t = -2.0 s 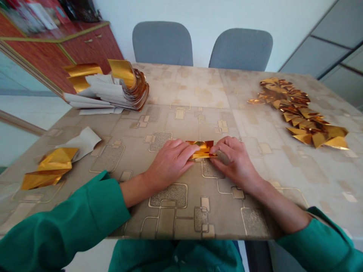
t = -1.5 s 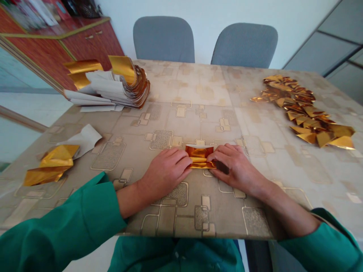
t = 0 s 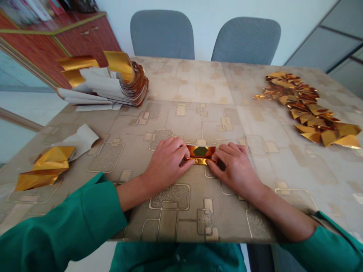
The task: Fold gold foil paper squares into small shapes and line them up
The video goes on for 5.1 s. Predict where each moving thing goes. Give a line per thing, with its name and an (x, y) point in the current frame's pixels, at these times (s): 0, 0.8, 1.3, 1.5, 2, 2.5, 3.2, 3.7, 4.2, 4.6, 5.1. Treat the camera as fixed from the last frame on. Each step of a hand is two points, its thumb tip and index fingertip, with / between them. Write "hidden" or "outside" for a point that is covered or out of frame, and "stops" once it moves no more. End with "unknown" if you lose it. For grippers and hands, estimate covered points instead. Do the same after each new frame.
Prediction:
gold foil paper square: (201, 155) (205, 154) (201, 155) (201, 154) (201, 155) (201, 155) (198, 155) (196, 155) (199, 165) (200, 170) (199, 164)
left hand: (192, 160)/(186, 159) (197, 167)/(200, 163) (192, 173)/(198, 164) (192, 173)/(199, 164) (179, 171)/(190, 165) (188, 171)/(191, 168) (190, 168)/(189, 169) (190, 160)/(192, 150) (190, 176)/(195, 168) (191, 178)/(194, 170) (190, 179)/(192, 173)
right hand: (210, 160)/(215, 165) (209, 159)/(215, 159) (212, 157)/(215, 161) (205, 163)/(208, 168) (212, 168)/(217, 171) (214, 157)/(214, 152) (207, 156)/(208, 153) (212, 156)/(210, 161) (210, 173)/(206, 174) (214, 182)/(212, 183) (209, 177)/(207, 177)

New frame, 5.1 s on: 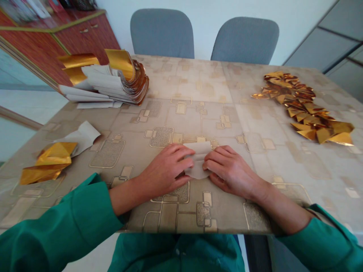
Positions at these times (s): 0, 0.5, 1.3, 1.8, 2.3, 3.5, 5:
left hand: (190, 175)/(191, 169) (189, 170)/(188, 168) (193, 159)/(195, 142) (190, 156)/(192, 154) (191, 160)/(192, 162) (192, 176)/(194, 168) (205, 169)/(198, 170)
right hand: (208, 172)/(206, 172) (202, 174)/(206, 177) (200, 171)/(203, 172) (204, 166)/(199, 149) (202, 168)/(202, 163) (202, 165)/(207, 160) (203, 175)/(207, 173)

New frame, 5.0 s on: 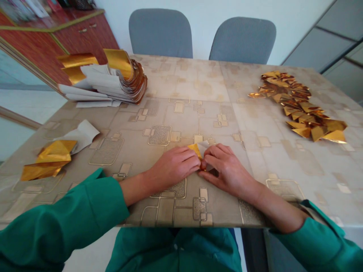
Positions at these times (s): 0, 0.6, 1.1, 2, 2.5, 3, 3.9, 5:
left hand: (201, 165)/(195, 167) (199, 162)/(194, 163) (198, 161)/(191, 161) (197, 175)/(199, 169) (188, 168)/(192, 164) (194, 177)/(200, 169) (190, 175)/(201, 173) (193, 187)/(202, 173)
right hand: (200, 172)/(204, 170) (202, 165)/(207, 170) (203, 164)/(209, 169) (204, 165)/(205, 165) (204, 165)/(205, 164) (205, 166)/(205, 164) (210, 170)/(209, 171) (204, 162)/(208, 165)

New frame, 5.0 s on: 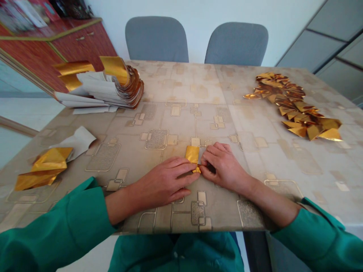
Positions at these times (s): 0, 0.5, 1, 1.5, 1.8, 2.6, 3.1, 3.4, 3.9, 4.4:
left hand: (191, 191)/(200, 176) (191, 192)/(200, 178) (191, 187)/(198, 178) (188, 178)/(193, 174) (187, 171)/(188, 165) (185, 167)/(190, 163) (183, 165)/(189, 162) (183, 165)/(189, 162) (181, 165)/(189, 160) (192, 178)/(192, 171)
right hand: (202, 165)/(206, 168) (202, 165)/(206, 160) (200, 167)/(203, 162) (205, 166)/(201, 160) (202, 175)/(197, 169) (206, 167)/(200, 164) (204, 169)/(198, 165) (195, 170)/(190, 155) (196, 168)/(193, 153) (196, 169)/(195, 156)

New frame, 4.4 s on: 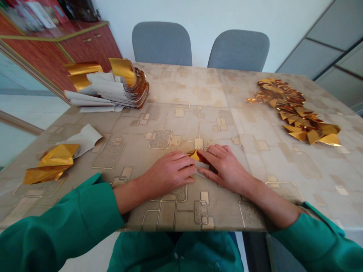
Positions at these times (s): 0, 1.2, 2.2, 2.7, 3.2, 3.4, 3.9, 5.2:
gold foil paper square: (197, 160) (197, 159) (198, 159) (195, 156) (196, 152) (196, 150) (194, 156) (196, 160)
left hand: (196, 178)/(195, 171) (196, 169)/(190, 169) (195, 169)/(192, 169) (192, 169)/(193, 167) (195, 167)/(196, 164) (193, 162)/(193, 161) (192, 164)/(196, 163) (190, 184)/(197, 176)
right hand: (199, 170)/(197, 157) (200, 166)/(204, 168) (204, 172)/(202, 168) (204, 171)/(198, 165) (200, 166)/(196, 162) (199, 166)/(195, 161) (203, 170)/(196, 162) (199, 168)/(205, 169)

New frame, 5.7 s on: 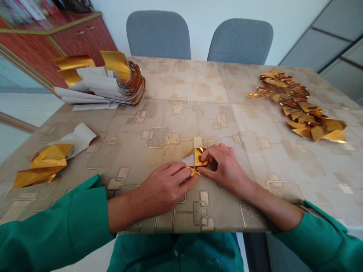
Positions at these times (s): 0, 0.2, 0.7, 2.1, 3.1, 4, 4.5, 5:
left hand: (189, 185)/(197, 176) (188, 185)/(199, 176) (188, 186)/(199, 176) (189, 184)/(200, 176) (189, 176)/(190, 175) (192, 180)/(194, 177) (191, 182)/(192, 181) (191, 178)/(192, 178)
right hand: (199, 167)/(204, 163) (200, 164)/(204, 157) (205, 164)/(205, 152) (204, 164)/(203, 160) (202, 168)/(202, 169) (202, 176)/(198, 173) (199, 173)/(200, 172) (203, 178)/(199, 173)

